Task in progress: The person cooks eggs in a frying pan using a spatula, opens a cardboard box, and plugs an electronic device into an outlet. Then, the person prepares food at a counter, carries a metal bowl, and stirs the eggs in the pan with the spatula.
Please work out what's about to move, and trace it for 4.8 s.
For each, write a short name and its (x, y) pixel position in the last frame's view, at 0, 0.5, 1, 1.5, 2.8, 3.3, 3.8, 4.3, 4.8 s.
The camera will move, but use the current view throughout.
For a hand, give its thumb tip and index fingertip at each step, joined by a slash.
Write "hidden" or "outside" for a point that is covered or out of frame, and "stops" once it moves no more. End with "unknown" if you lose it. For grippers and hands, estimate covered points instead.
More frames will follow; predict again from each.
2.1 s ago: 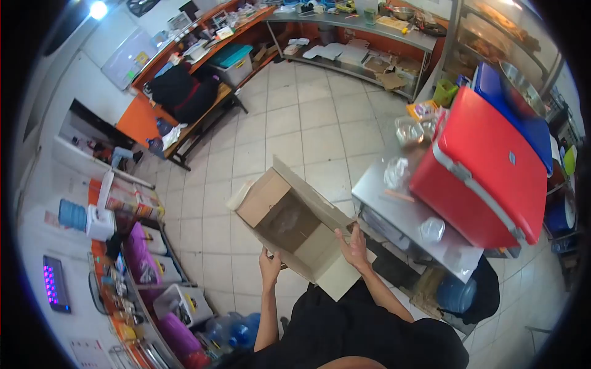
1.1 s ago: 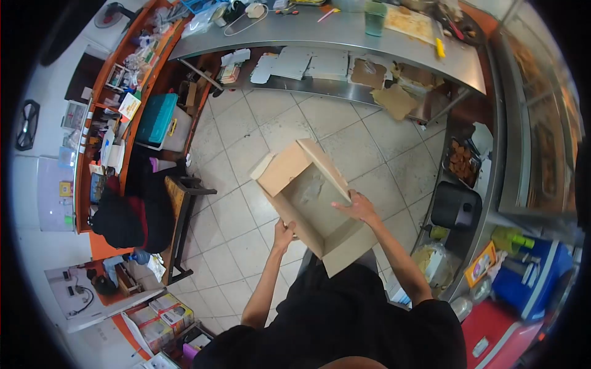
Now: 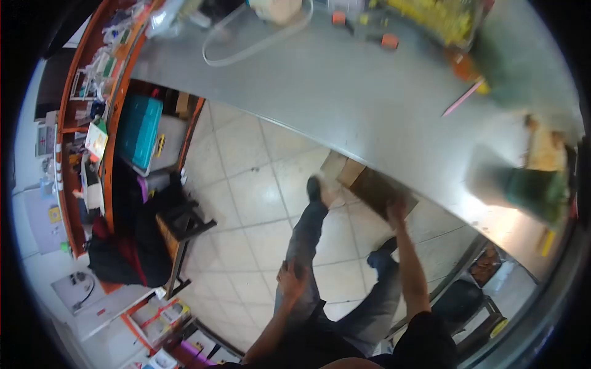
small speaker with rainbow lights: (275, 9) (275, 9) (273, 29) (253, 50) (122, 13) (74, 124) (140, 368) outside outside
left hand: (307, 269)/(293, 257) outside (250, 3)/outside (224, 25)/outside unknown
right hand: (388, 199)/(399, 191) (316, 245)/(318, 242) outside outside unknown

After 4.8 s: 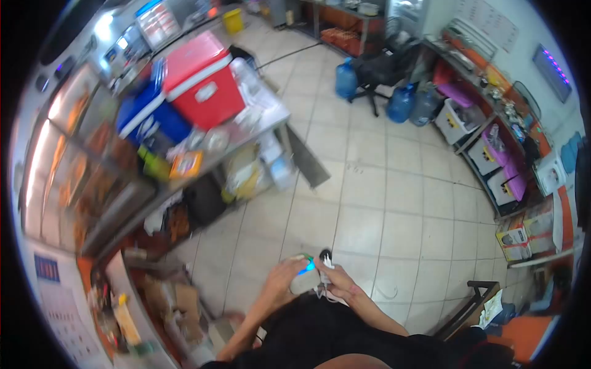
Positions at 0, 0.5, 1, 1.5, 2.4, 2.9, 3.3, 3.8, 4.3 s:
small speaker with rainbow lights: (304, 275) (388, 12) outside outside (478, 40) (482, 47) (477, 53) (476, 42) (465, 36)
white charger plug with cable: (328, 265) (378, 86) (362, 35) (447, 40) (504, 71) (506, 76) (504, 78) hidden hidden
left hand: (305, 287)/(308, 264) (360, 74)/(353, 64) (348, 35)/(348, 41) (411, 27)/(412, 32) (464, 59)/(463, 61) (463, 56)/(462, 59) (459, 58)/(457, 61) (461, 57)/(455, 61) (442, 64)/(440, 66)
right hand: (317, 259)/(310, 266) (370, 84)/(371, 88) (355, 32)/(355, 36) (446, 38)/(447, 41) (504, 70)/(503, 72) (505, 76)/(504, 77) (505, 76)/(504, 78) (507, 71)/(510, 74) (454, 35)/(451, 37)

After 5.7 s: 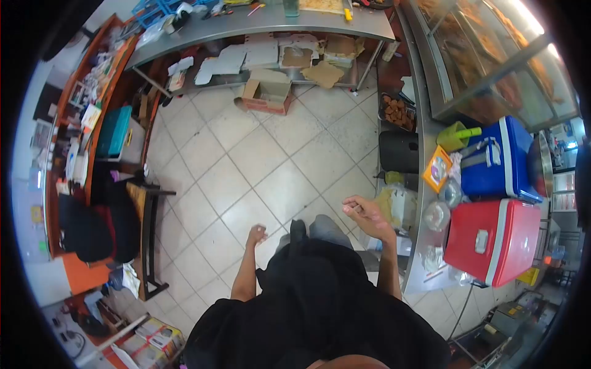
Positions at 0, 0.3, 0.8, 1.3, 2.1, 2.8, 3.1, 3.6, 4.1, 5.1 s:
clear plastic bag: hidden hidden hidden outside outside outside outside outside (265, 68) hidden
crumpled plastic gloves: hidden hidden outside outside outside outside outside outside (285, 7) hidden
left hand: (265, 228)/(265, 230) (275, 134)/(275, 138) (303, 47)/(304, 50) (318, 12)/(319, 15) outside outside outside outside (258, 74)/(259, 76) (266, 82)/(266, 85)
right hand: (347, 208)/(348, 204) (356, 108)/(358, 110) (356, 20)/(358, 22) outside outside outside outside outside (292, 9)/(285, 7) (296, 3)/(293, 10)

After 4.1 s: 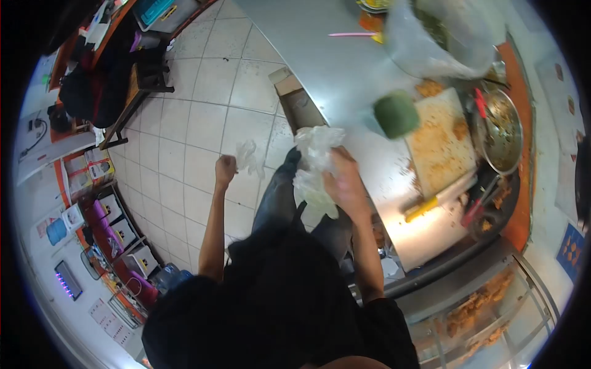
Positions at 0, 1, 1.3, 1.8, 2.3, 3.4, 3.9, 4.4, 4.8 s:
small metal bowl with sauce residue: (489, 61) (489, 61) (489, 61) (492, 60) (562, 137) (91, 206) (101, 252) (107, 266) (107, 271)
left hand: (235, 158)/(236, 159) (278, 128)/(280, 125) (245, 164)/(246, 165) (262, 166)/(262, 167) (221, 179)/(224, 180) (169, 241)/(169, 241) (144, 238)/(147, 236) (129, 265)/(131, 263) (117, 243)/(118, 240)
right hand: (331, 171)/(331, 153) (318, 205)/(312, 193) (526, 114)/(520, 114) (508, 78)/(508, 80) (570, 170)/(565, 174) (88, 194)/(88, 191) (99, 246)/(100, 245) (106, 264)/(108, 261) (106, 265)/(112, 263)

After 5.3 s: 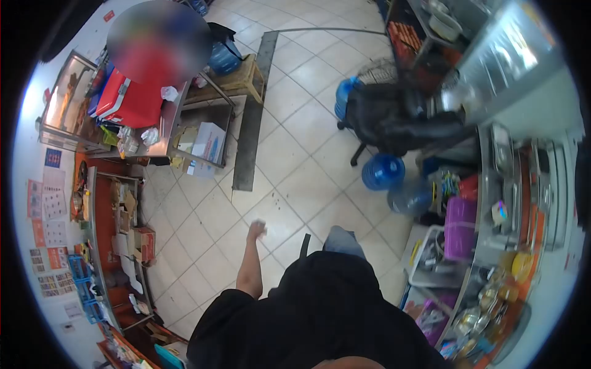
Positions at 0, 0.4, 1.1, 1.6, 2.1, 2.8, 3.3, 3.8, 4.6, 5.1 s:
left hand: (266, 223)/(265, 225) (278, 105)/(278, 109) (273, 32)/(272, 35) outside outside outside stops
right hand: (423, 303)/(414, 299) (342, 159)/(342, 163) (343, 55)/(343, 60) outside outside outside outside outside outside outside

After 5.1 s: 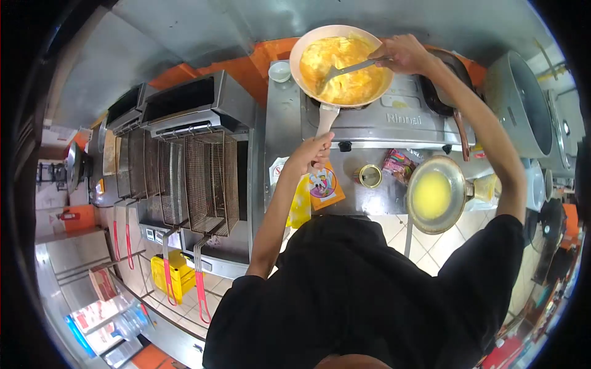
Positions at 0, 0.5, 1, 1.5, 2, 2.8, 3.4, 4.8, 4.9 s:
gray slotted spatula: (344, 71) (388, 53) (346, 39) (376, 50) (376, 65) (352, 88) (353, 70) (394, 58) (388, 54)
right hand: (379, 64)/(373, 58) (392, 46)/(396, 37) (378, 39)/(377, 38) (393, 44)/(400, 41) (397, 62)/(402, 67) (412, 99)/(405, 90) (399, 83)/(397, 82) (421, 60)/(421, 61) (414, 57)/(414, 57)

